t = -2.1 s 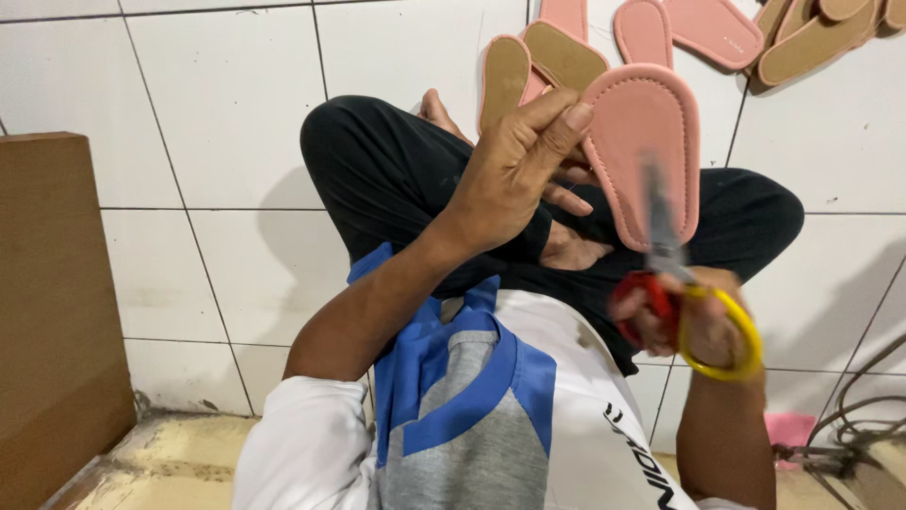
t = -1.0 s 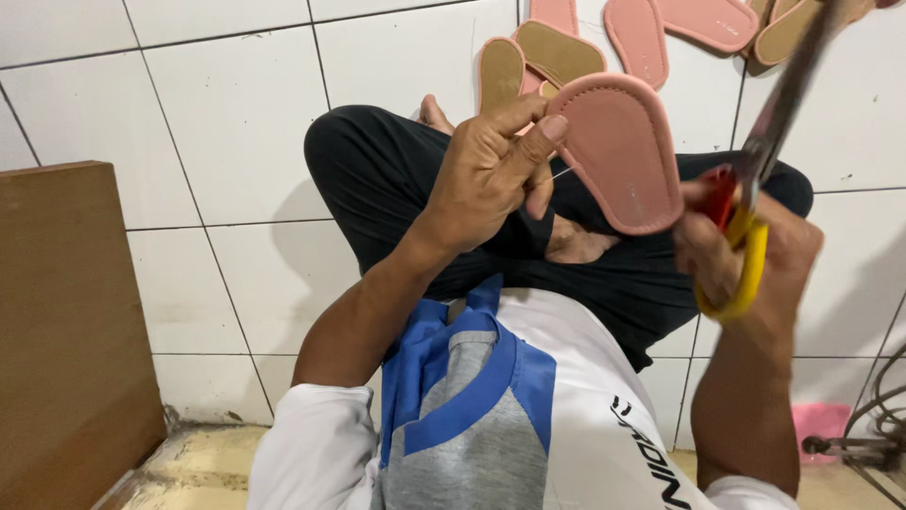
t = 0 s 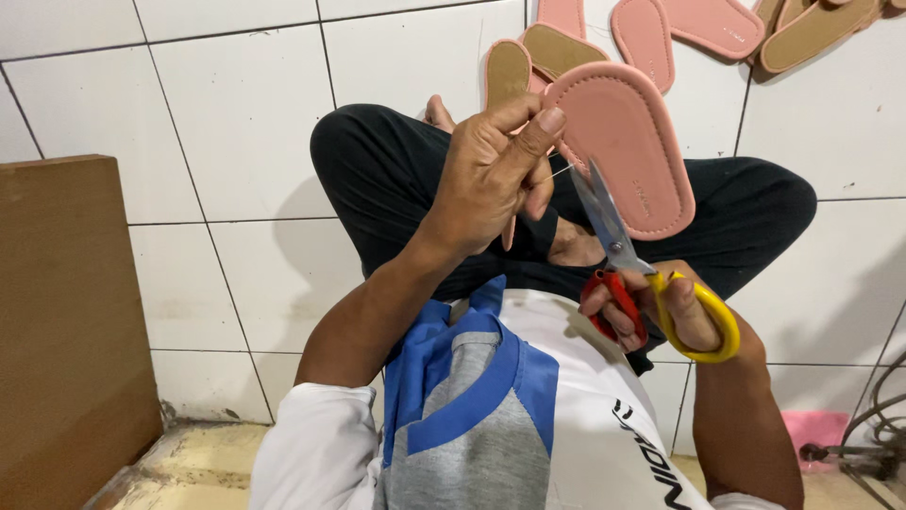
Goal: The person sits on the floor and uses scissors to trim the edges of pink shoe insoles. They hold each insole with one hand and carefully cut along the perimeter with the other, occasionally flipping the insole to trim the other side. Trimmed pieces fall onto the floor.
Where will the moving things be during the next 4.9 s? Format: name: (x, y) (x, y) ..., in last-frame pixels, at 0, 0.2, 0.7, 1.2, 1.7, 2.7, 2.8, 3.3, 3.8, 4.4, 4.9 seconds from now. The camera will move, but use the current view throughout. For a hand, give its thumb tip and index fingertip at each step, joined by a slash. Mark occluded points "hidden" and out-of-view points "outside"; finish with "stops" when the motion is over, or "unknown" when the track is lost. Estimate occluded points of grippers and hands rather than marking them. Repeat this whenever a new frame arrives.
scissors with red and yellow handles: (620, 252) (625, 245) (633, 259) (629, 256) (628, 258) (702, 141) (690, 143) (642, 255) (653, 178) (665, 162) (537, 113)
pink insole with tan underside: (623, 149) (625, 146) (622, 141) (629, 173) (637, 171) (599, 154) (595, 159) (575, 156) (575, 169) outside outside
left hand: (548, 118)/(576, 133) (552, 112)/(572, 151) (545, 116)/(569, 131) (567, 141)/(588, 164) (567, 141)/(583, 172) (558, 154)/(553, 163) (563, 159)/(565, 153) (558, 139)/(553, 150) (535, 135)/(535, 145) outside unknown
right hand: (698, 283)/(600, 307) (699, 271)/(606, 304) (696, 294)/(610, 303) (711, 280)/(609, 318) (707, 291)/(622, 317) (646, 209)/(625, 207) (648, 210)/(626, 213) (704, 288)/(609, 293) (606, 215)/(607, 222) (625, 177)/(625, 182) (513, 136)/(548, 116)

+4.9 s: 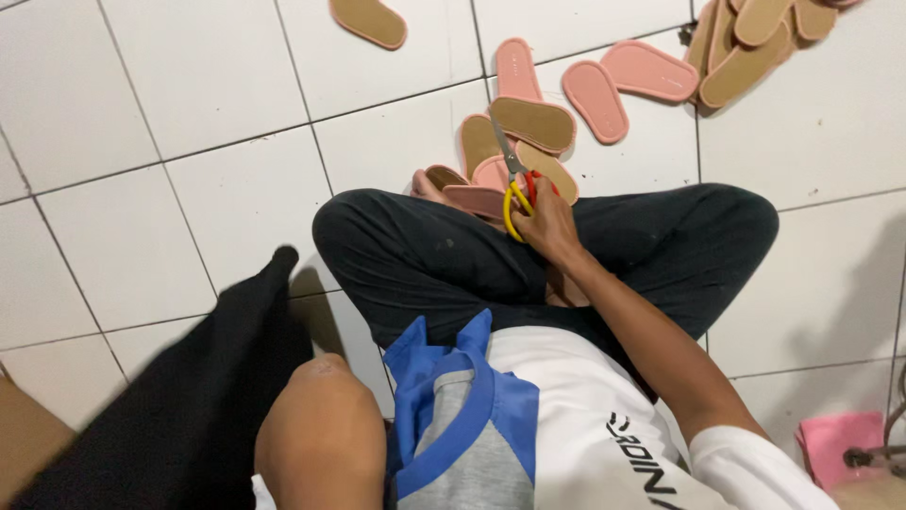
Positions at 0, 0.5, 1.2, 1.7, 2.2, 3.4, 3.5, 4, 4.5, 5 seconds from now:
scissors with red and yellow handles: (514, 167) (628, 141) (634, 138) (628, 272) (735, 142) (611, 276) (611, 276) (614, 284) (612, 286) (632, 275)
pink insole with tan underside: (478, 200) (517, 161) (546, 208) (528, 157) (570, 160) (578, 183) (578, 187) (575, 187) (582, 196) (586, 182)
pink insole with tan underside: hidden hidden hidden hidden (554, 238) (531, 260) (530, 260) (498, 264) (523, 266) (523, 263)
right hand: (495, 190)/(525, 168) (573, 175)/(590, 168) (587, 190)/(585, 179) (662, 308)/(594, 299) (636, 192)/(632, 192) (697, 286)/(624, 340) (698, 289)/(606, 346) (698, 294)/(607, 347) (690, 295)/(606, 350) (703, 297)/(614, 336)

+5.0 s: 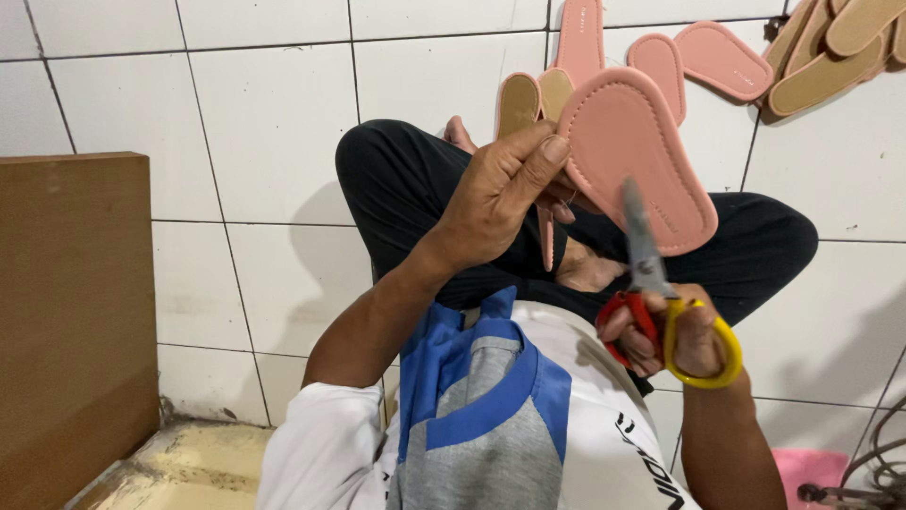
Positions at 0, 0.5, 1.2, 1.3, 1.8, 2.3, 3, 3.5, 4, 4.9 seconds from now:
scissors with red and yellow handles: (647, 272) (627, 264) (614, 268) (614, 265) (614, 270) (613, 274) (617, 279) (607, 271) (755, 191) (764, 91)
pink insole with tan underside: (637, 160) (647, 174) (648, 175) (646, 180) (645, 172) (649, 185) (646, 193) (650, 185) (641, 192) (646, 115)
pink insole with tan underside: (546, 234) (565, 247) (575, 253) (576, 254) (561, 247) (587, 256) (584, 261) (579, 256) (570, 250) (561, 195)
left hand: (552, 146)/(582, 167) (557, 169)/(595, 160) (558, 171)/(596, 153) (559, 176)/(597, 157) (558, 175)/(592, 170) (533, 172)/(588, 158) (561, 186)/(592, 191) (561, 186)/(599, 166) (561, 182)/(592, 163) (585, 127)/(593, 135)
right hand: (716, 308)/(612, 329) (713, 291)/(597, 337) (696, 290)/(590, 341) (696, 289)/(586, 337) (696, 293)/(587, 344) (697, 300)/(586, 346) (703, 298)/(595, 354) (688, 299)/(584, 341) (669, 237)/(670, 228) (693, 149)/(659, 152)

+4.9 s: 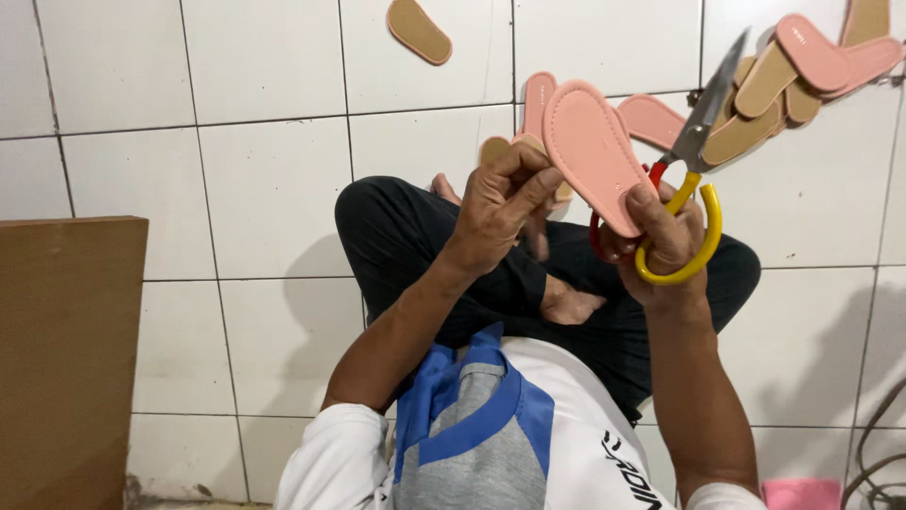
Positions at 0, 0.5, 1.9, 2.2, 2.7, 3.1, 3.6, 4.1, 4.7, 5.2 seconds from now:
scissors with red and yellow handles: (691, 142) (617, 165) (562, 200) (652, 154) (640, 255) (612, 250) (609, 249) (603, 248) (595, 250) (592, 246)
pink insole with tan underside: (597, 156) (577, 182) (442, 53) stops
pink insole with tan underside: (537, 234) hidden (528, 203) (598, 179) (603, 144) (611, 152) (616, 156) (619, 150) (609, 161) (612, 163)
pink insole with tan underside: (494, 153) (494, 153) (509, 221) (523, 228) (529, 204) (527, 220) (532, 217) (537, 213) (521, 227) (530, 228)
left hand: (552, 175)/(559, 182) (553, 172)/(570, 165) (503, 122)/(517, 129) (541, 154)/(560, 177) (539, 125)/(564, 152) (551, 134)/(569, 166) (553, 136)/(570, 169) (552, 136)/(574, 167) (538, 135)/(564, 143) (539, 143)/(563, 157)
right hand: (643, 190)/(616, 195) (625, 186)/(608, 232) (525, 230)/(546, 205) (604, 190)/(615, 176) (691, 280)/(599, 287) (685, 272)/(585, 311) (684, 267)/(580, 313) (665, 272)/(581, 313) (654, 267)/(575, 312) (656, 256)/(576, 314)

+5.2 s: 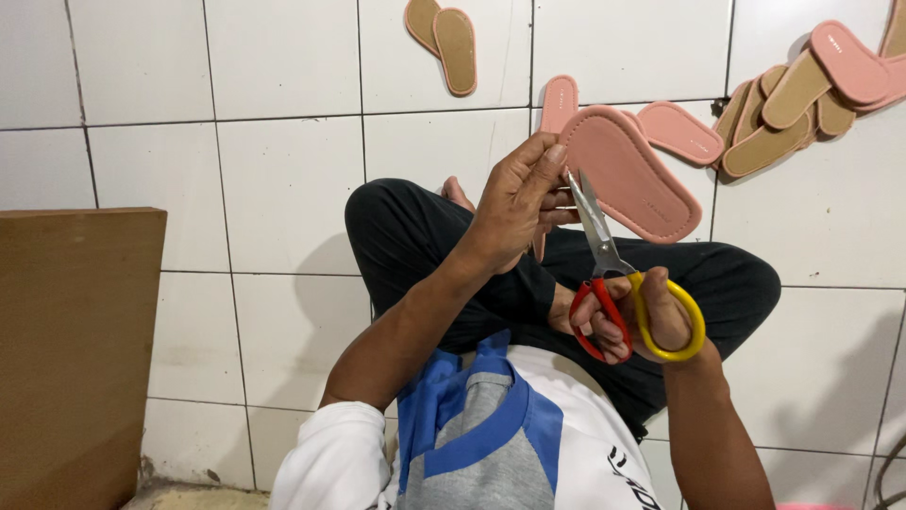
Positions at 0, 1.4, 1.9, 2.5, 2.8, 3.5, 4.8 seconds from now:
scissors with red and yellow handles: (604, 255) (744, 140) (657, 156) (633, 240) (642, 247) (636, 247) (620, 248)
pink insole with tan underside: (628, 173) (629, 163) (607, 183) (593, 191) (603, 203) (582, 201) (571, 210)
pink insole with tan underside: (539, 238) (553, 227) (538, 236) (516, 252) (509, 257) (504, 253) (507, 240)
left hand: (554, 150)/(578, 165) (562, 171)/(581, 172) (581, 176)/(590, 181) (565, 174)/(576, 185) (566, 192)/(578, 202) (554, 184)/(550, 189) (562, 180)/(580, 160)
right hand: (671, 269)/(585, 324) (686, 178)/(655, 187) (643, 195)/(621, 210) (687, 264)/(614, 303) (710, 268)/(614, 308) (692, 268)/(609, 306) (686, 259)/(603, 312)

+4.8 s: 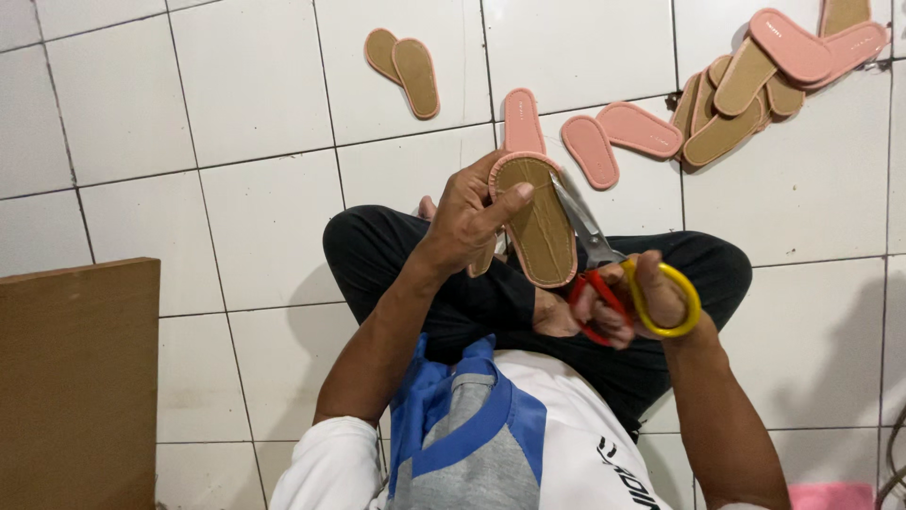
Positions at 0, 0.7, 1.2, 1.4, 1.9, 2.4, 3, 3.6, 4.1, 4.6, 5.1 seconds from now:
scissors with red and yellow handles: (597, 248) (539, 151) (652, 178) (669, 160) (596, 269) (598, 271) (589, 273) (587, 273) (585, 263) (667, 250) (682, 201)
pink insole with tan underside: (535, 218) (453, 61) stops
pink insole with tan underside: (483, 252) (499, 250) (586, 187) (584, 181) (575, 179) (579, 187) (581, 185) (583, 202) (592, 216) (582, 211) (585, 213)
pink insole with tan underside: hidden (507, 203) (525, 242) (546, 250) (531, 245) (536, 249) (530, 262) (543, 267) (542, 278) (557, 264) hidden
left hand: (527, 190)/(544, 169) (435, 158)/(466, 162) (518, 165)/(555, 175) (526, 156)/(554, 175) (519, 153)/(542, 178) (527, 161)/(545, 185) (522, 162)/(546, 182) (518, 176)/(553, 182) (531, 194)/(566, 186) (519, 191)/(552, 190) (521, 202)/(533, 162)
right hand: (660, 252)/(590, 311) (514, 183)/(529, 174) (606, 199)/(624, 192) (637, 196)/(644, 186) (671, 286)/(578, 328) (669, 280)/(593, 334) (652, 294)/(574, 331) (653, 281)/(573, 343) (659, 278)/(575, 334) (643, 286)/(622, 280) (625, 247)/(619, 245)

